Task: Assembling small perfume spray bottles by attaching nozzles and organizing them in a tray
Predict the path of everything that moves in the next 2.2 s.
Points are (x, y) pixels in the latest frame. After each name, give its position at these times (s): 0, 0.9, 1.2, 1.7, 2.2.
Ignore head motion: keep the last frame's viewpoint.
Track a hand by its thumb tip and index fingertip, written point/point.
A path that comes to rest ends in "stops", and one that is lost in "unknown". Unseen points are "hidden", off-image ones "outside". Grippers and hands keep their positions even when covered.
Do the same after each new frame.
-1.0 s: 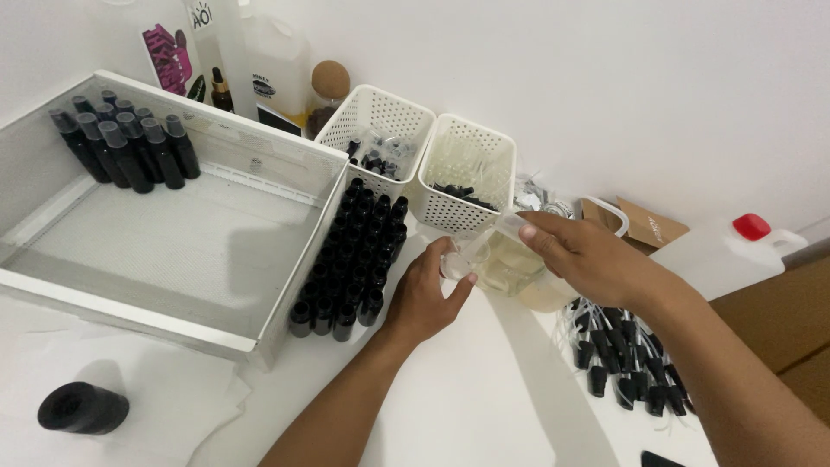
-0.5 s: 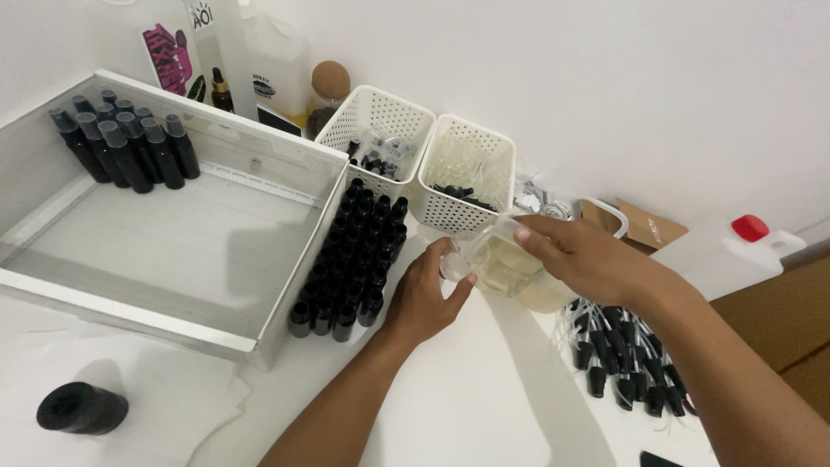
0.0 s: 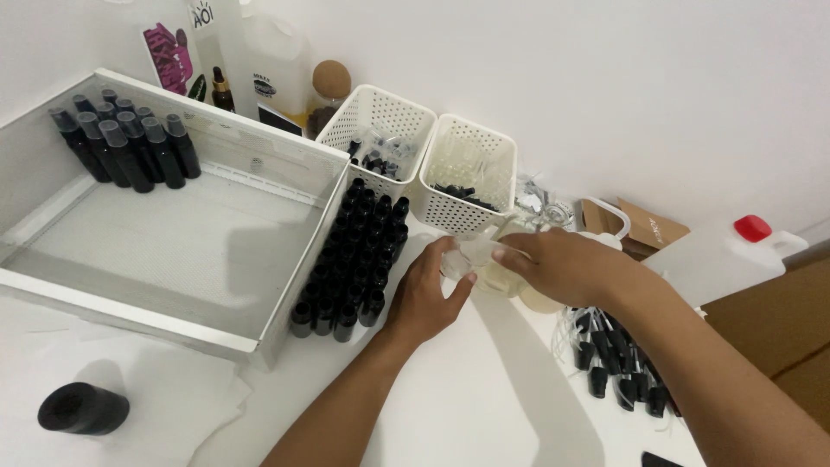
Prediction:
clear plastic measuring jug: (499, 263) (497, 259) (503, 245) (502, 246) (509, 245)
right hand: (494, 247)/(498, 256) (504, 229)/(498, 234) (512, 204)/(510, 199) (499, 217)/(518, 191) (500, 249)/(525, 215)

